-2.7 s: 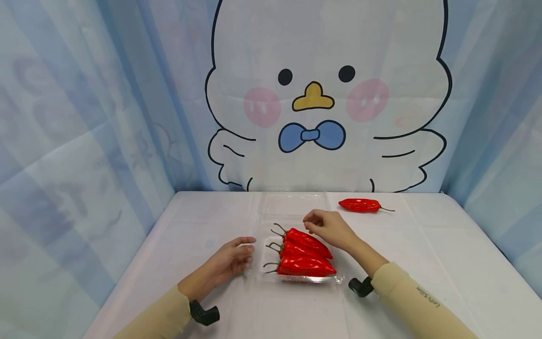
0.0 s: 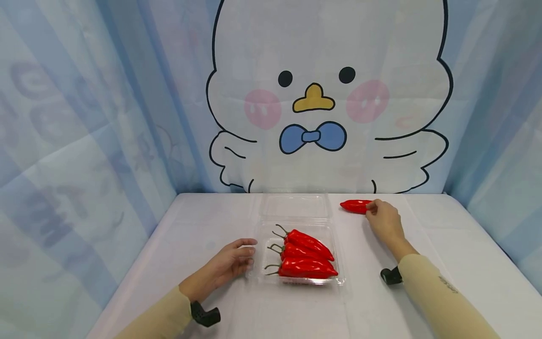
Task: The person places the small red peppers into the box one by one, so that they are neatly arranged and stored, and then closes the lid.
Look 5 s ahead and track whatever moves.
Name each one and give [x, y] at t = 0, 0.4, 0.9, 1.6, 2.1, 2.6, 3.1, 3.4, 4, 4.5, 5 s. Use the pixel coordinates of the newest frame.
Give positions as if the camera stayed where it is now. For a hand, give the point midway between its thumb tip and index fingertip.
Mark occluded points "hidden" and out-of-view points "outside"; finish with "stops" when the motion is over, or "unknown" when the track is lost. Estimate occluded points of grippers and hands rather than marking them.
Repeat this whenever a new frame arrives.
red chili pepper: [362, 206] [362, 206] [362, 207] [360, 204] [362, 199] [363, 199] [347, 207] [344, 208] [345, 207] [352, 211] [357, 213]
right hand: [370, 210] [375, 205] [377, 207] [374, 208] [373, 198] [374, 190] [356, 203] [352, 206] [354, 206] [360, 211] [365, 214]

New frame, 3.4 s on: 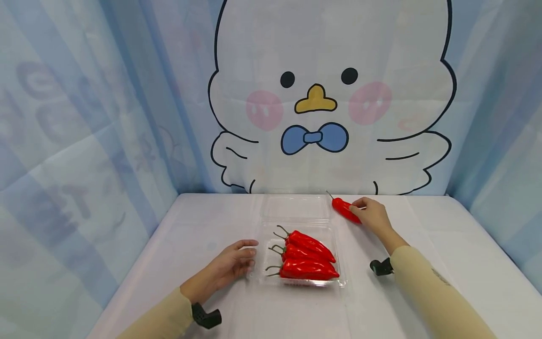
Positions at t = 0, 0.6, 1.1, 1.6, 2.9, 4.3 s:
red chili pepper: [346, 210] [346, 209] [354, 212] [359, 215] [341, 209] [309, 227]
right hand: [354, 207] [355, 207] [361, 213] [367, 215] [346, 206] [314, 226]

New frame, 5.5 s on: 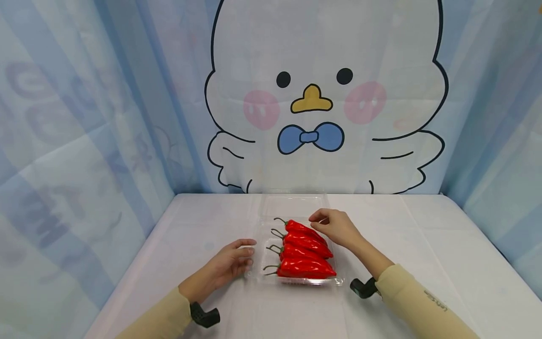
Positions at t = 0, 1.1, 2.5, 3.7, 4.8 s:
left hand: [258, 245] [261, 218] [262, 219] [258, 238] [254, 283]
right hand: [314, 223] [331, 220] [333, 218] [339, 238] [346, 282]

